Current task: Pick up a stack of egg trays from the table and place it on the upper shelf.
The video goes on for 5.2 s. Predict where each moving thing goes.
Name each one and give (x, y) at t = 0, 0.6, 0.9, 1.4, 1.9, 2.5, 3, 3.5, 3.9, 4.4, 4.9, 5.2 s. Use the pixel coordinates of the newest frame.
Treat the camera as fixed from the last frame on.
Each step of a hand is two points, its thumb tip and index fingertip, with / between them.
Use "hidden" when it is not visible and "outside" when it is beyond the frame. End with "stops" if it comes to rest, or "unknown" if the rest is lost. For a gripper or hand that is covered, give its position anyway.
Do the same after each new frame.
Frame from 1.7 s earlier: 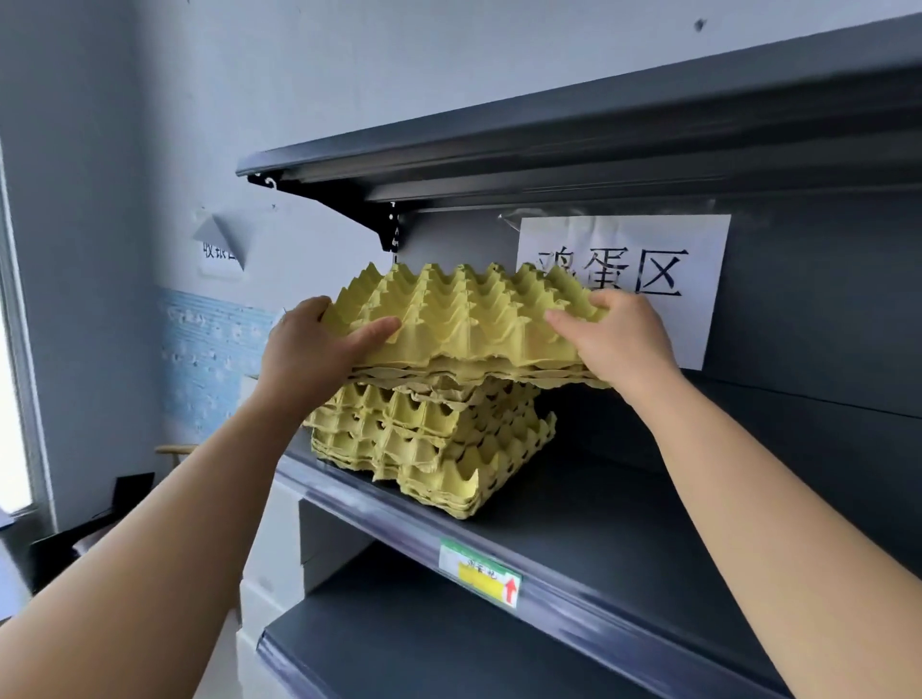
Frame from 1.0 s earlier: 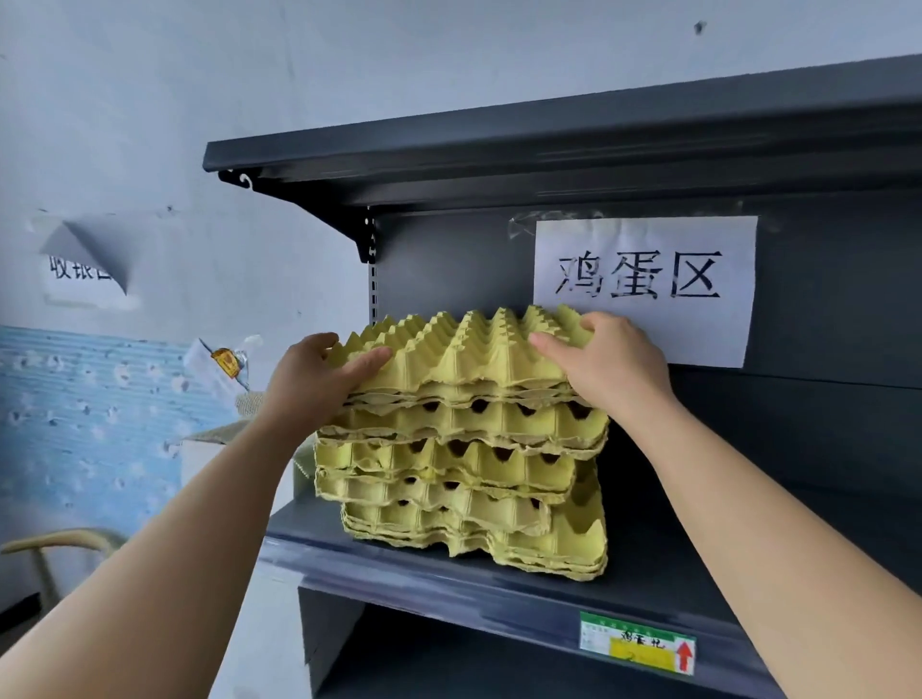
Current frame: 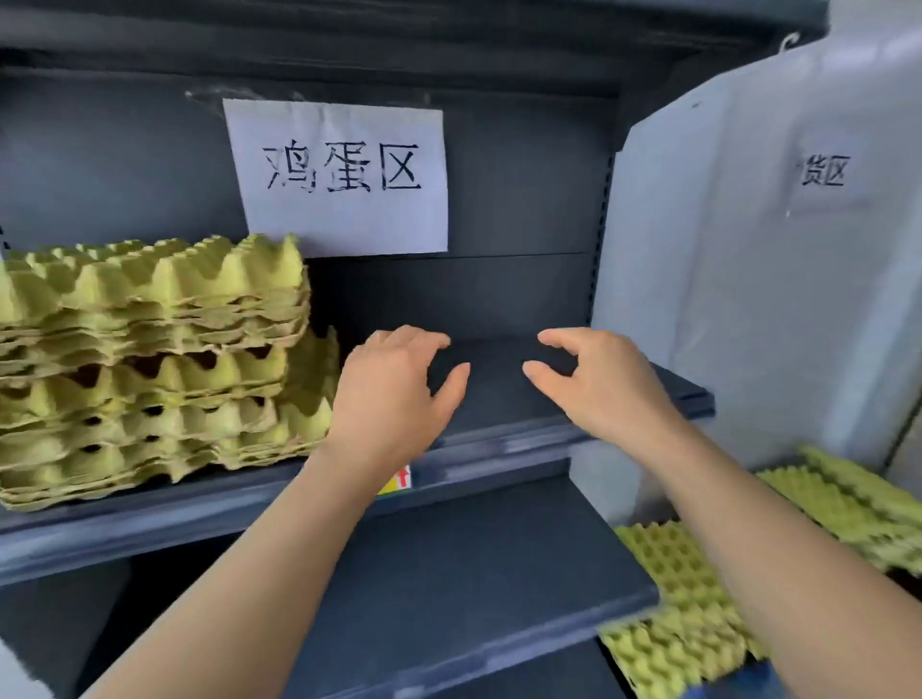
uneven stack of yellow egg trays: (821, 504) (821, 504) (821, 504) (821, 504) (821, 504) (803, 477) (864, 424) outside outside (919, 450) outside outside
left hand: (465, 364)/(441, 350) (856, 489)/(824, 472) (869, 501)/(843, 489) (801, 495)/(778, 484) (765, 545)/(730, 530) (765, 538)/(730, 518) (815, 480)/(774, 459) (879, 471)/(838, 452) (877, 480)/(836, 467) (875, 492)/(846, 490) (879, 491)/(854, 489) (880, 481)/(857, 478)
right hand: (527, 359)/(535, 327) outside outside (879, 493)/(877, 486) (827, 522)/(824, 516) (816, 526)/(815, 518) (873, 474)/(875, 468) outside (918, 490)/(915, 486) (918, 494)/(916, 499) outside/(914, 498) outside/(915, 492)

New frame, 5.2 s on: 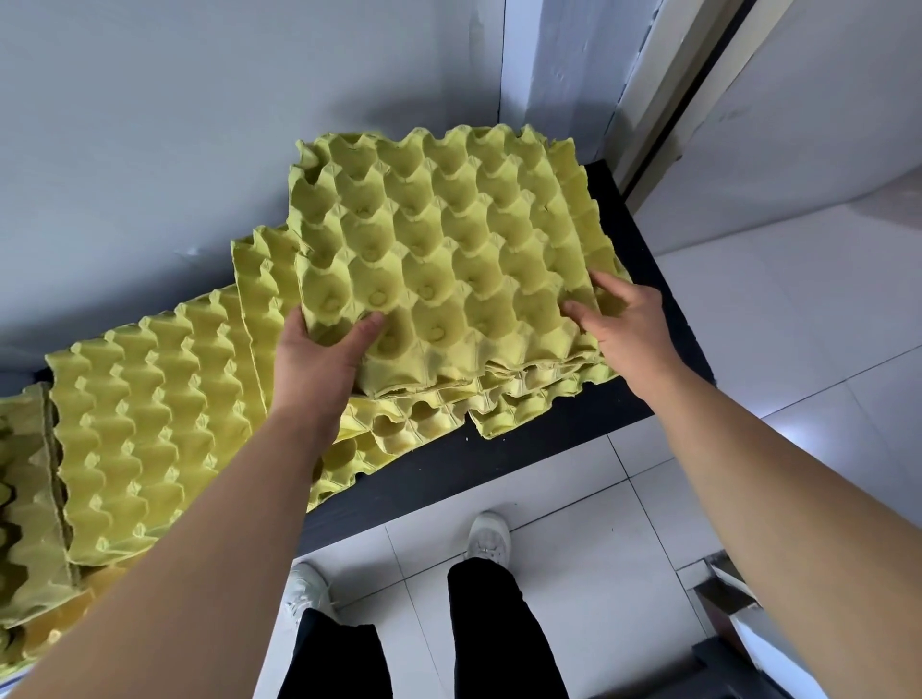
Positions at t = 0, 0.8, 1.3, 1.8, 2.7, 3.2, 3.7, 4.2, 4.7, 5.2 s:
uneven stack of yellow egg trays: (447, 259) (49, 125) hidden hidden hidden hidden hidden hidden hidden hidden
right hand: (553, 306)/(578, 271) outside unknown

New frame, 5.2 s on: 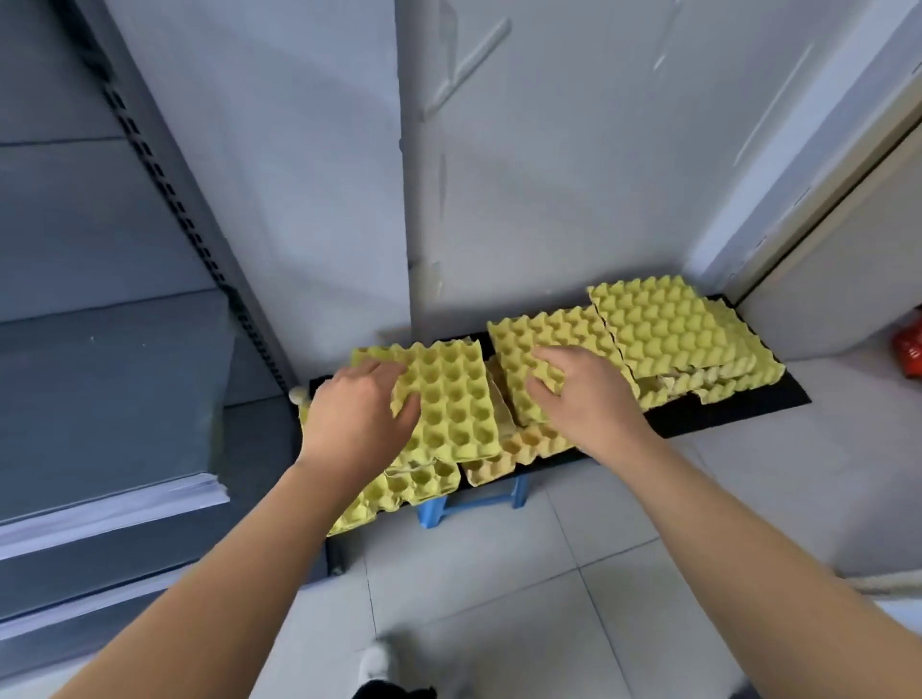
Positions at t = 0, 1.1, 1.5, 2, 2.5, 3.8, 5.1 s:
thin stack of yellow egg trays: (432, 401) (425, 397) (442, 370) (443, 236) outside hidden hidden
left hand: (414, 396)/(406, 373) (391, 427)/(354, 417) (400, 395)/(379, 396) (388, 278)/(351, 294) outside unknown
right hand: (527, 374)/(530, 346) (478, 417)/(491, 392) (505, 374)/(513, 346) (555, 241)/(557, 199) outside unknown

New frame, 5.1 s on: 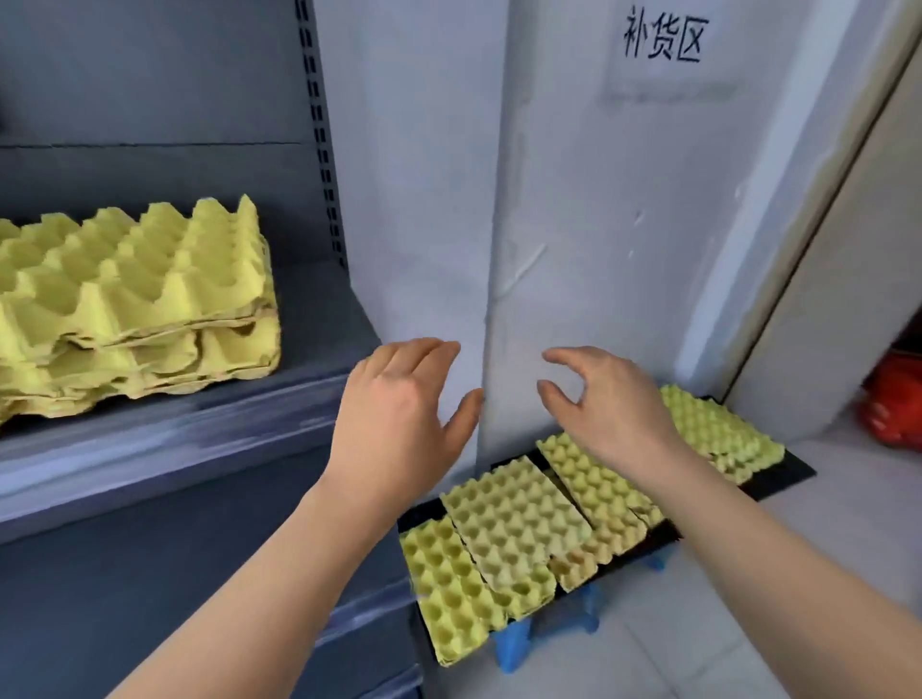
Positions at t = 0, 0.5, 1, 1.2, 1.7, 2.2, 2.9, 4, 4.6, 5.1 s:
stack of pale yellow egg trays: (514, 519) (514, 519) (514, 519) (514, 519) (514, 514) (514, 476) (557, 358) (154, 170) outside outside
left hand: (473, 391)/(449, 355) (570, 494)/(551, 476) (516, 516)/(494, 503) (508, 532)/(477, 520) (502, 547)/(467, 537) (505, 500)/(474, 497) (563, 396)/(515, 374) outside outside outside
right hand: (539, 378)/(539, 349) (651, 455)/(644, 442) (589, 487)/(588, 476) (572, 505)/(574, 493) (562, 516)/(565, 499) (570, 472)/(565, 456) (636, 355)/(632, 338) (335, 150)/(340, 123) (124, 173)/(168, 165) (107, 176)/(165, 189)

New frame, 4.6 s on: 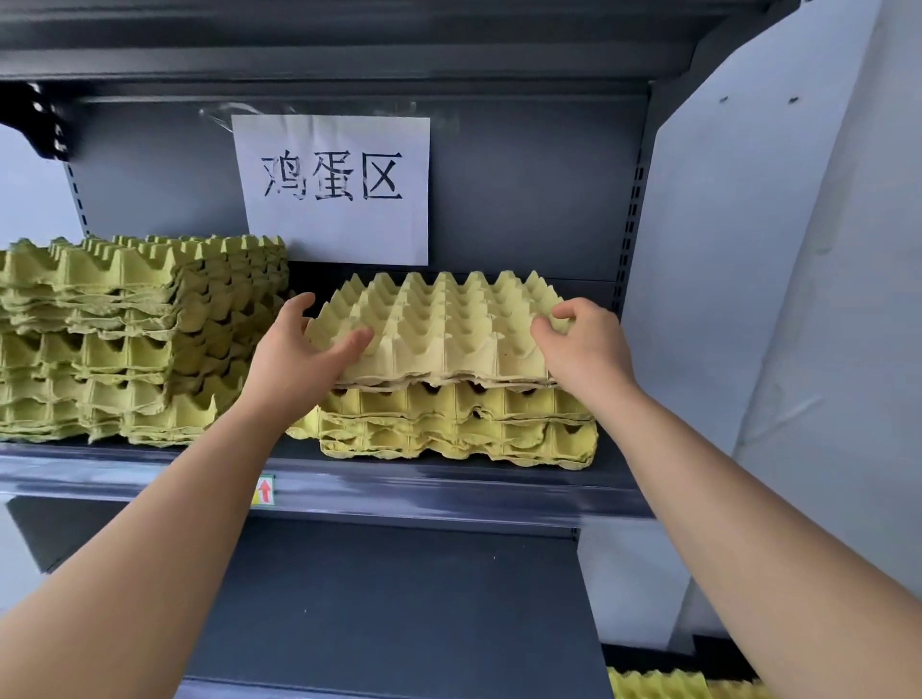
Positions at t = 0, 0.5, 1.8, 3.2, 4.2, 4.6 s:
left hand: (373, 324)/(313, 286) (370, 327)/(311, 293) outside outside outside/(874, 678) outside/(829, 697)
right hand: (539, 313)/(553, 306) (533, 315)/(546, 321) outside outside outside outside

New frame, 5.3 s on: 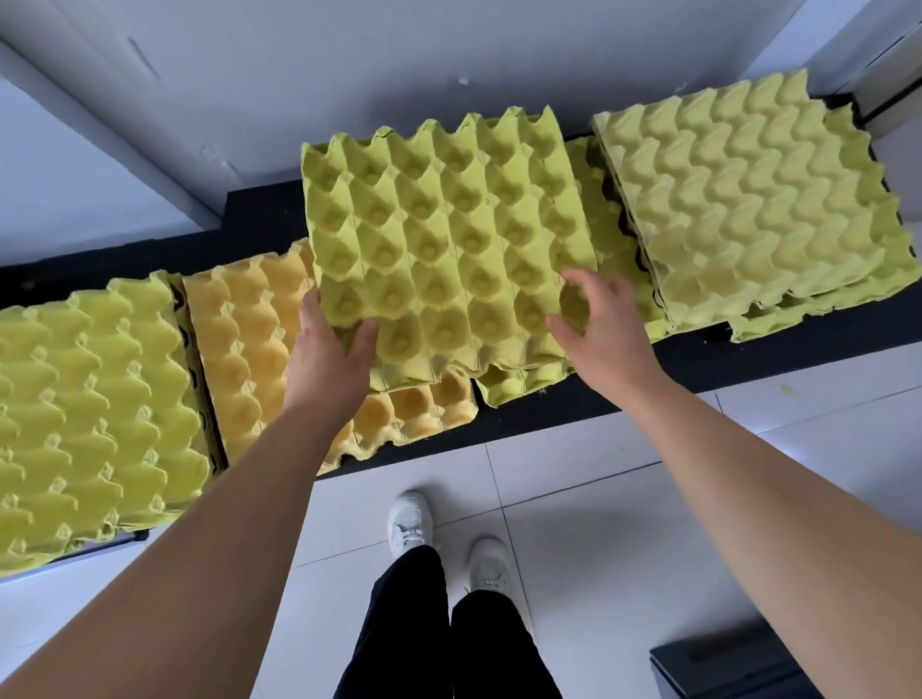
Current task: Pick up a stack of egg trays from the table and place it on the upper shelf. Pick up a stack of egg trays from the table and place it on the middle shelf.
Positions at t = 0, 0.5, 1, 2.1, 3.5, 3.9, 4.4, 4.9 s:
thin stack of yellow egg trays: (447, 252) (450, 246) (415, 118) hidden hidden hidden hidden hidden
left hand: (372, 319)/(323, 289) (367, 306)/(316, 265) (313, 200)/(200, 174) unknown
right hand: (550, 313)/(563, 265) (551, 295)/(567, 247) (616, 173)/(647, 101) unknown

